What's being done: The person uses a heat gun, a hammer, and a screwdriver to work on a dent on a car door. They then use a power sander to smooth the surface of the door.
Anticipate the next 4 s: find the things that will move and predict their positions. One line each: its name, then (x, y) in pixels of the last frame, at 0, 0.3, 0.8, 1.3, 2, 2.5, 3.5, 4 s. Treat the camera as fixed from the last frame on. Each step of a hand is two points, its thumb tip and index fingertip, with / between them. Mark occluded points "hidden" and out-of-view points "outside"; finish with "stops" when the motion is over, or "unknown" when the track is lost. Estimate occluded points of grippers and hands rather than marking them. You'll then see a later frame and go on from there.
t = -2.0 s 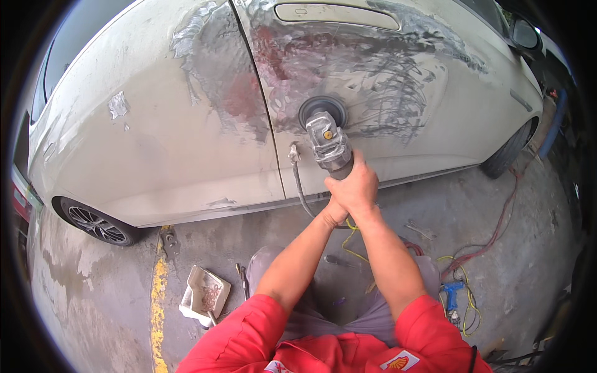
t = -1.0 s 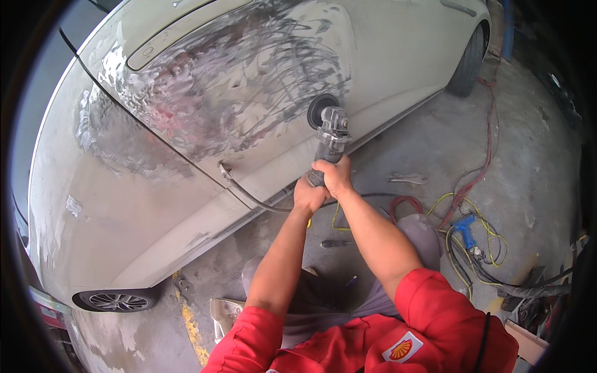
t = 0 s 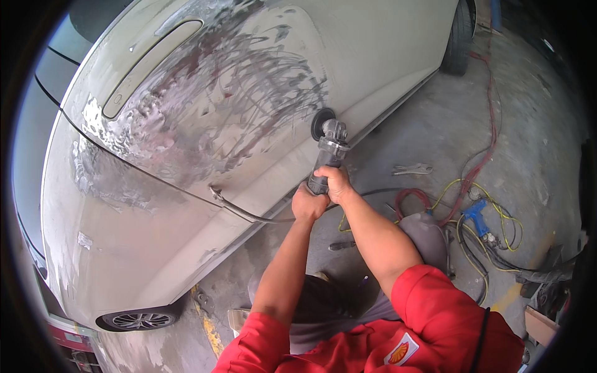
gray power disc sander: (330, 145) (280, 182) (318, 145) (327, 149) (276, 164) (267, 157) (263, 136) (282, 116)
left hand: (323, 202)/(311, 192) (322, 209)/(310, 206) (323, 197)/(315, 192) (324, 202)/(311, 197) (317, 195)/(310, 186) (330, 191)/(326, 178) (244, 204)/(230, 206) (228, 185)/(234, 201)
right hand: (314, 177)/(316, 172) (297, 211)/(294, 199) (311, 182)/(310, 174) (314, 183)/(314, 178) (282, 197)/(288, 177) (279, 196)/(282, 170) (271, 178)/(277, 152) (284, 162)/(293, 142)

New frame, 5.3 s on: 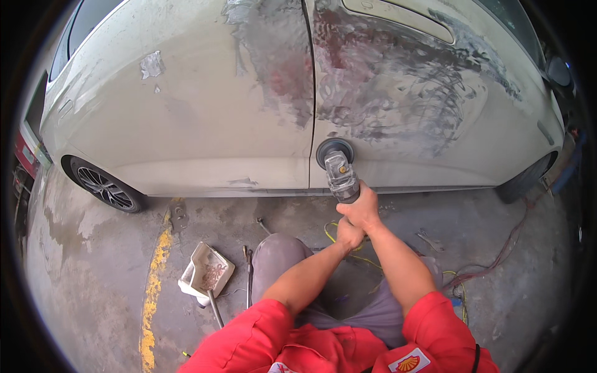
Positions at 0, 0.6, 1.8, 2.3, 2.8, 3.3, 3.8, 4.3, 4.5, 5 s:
gray power disc sander: (340, 172) (343, 155) (336, 168) (342, 160) (346, 130) (338, 125) (345, 99) (336, 165) (369, 176) (358, 178)
left hand: (369, 219)/(361, 211) (370, 209)/(362, 203) (382, 217)/(383, 205) (392, 204)/(387, 188) (389, 182)/(389, 169) (380, 195)/(376, 191) (378, 182)/(373, 179) (362, 212)/(351, 204) (358, 218)/(345, 210) (344, 213)/(328, 203)
right hand: (340, 201)/(349, 184) (341, 192)/(350, 174) (345, 197)/(357, 180) (354, 189)/(366, 169) (353, 169)/(364, 146) (343, 172)/(350, 153) (343, 156)/(351, 138) (339, 199)/(344, 179) (349, 203)/(350, 191) (343, 203)/(342, 192)

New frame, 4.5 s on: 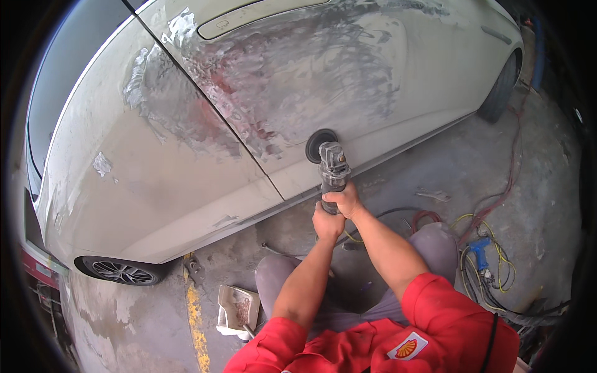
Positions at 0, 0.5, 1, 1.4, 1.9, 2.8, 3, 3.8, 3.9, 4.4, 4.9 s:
gray power disc sander: (332, 164) (324, 170) (290, 184) (271, 182) (281, 149) (357, 69) (388, 44) (418, 42) (437, 44) (457, 34) (459, 36)
left hand: (342, 208)/(327, 205) (328, 208)/(310, 205) (322, 210)/(305, 211) (318, 202)/(306, 202) (330, 184)/(312, 179) (384, 134)/(360, 131) (391, 115)/(372, 113) (436, 108)/(416, 99) (437, 105)/(420, 95) (452, 91)/(434, 79) (453, 88)/(434, 73)
right hand: (322, 199)/(320, 187) (318, 202)/(313, 191) (306, 212)/(299, 201) (295, 207)/(289, 192) (300, 178)/(301, 160) (359, 103)/(361, 101) (375, 68)/(376, 70) (417, 66)/(423, 63) (428, 61)/(431, 63) (446, 44)/(448, 48) (450, 43)/(449, 47)

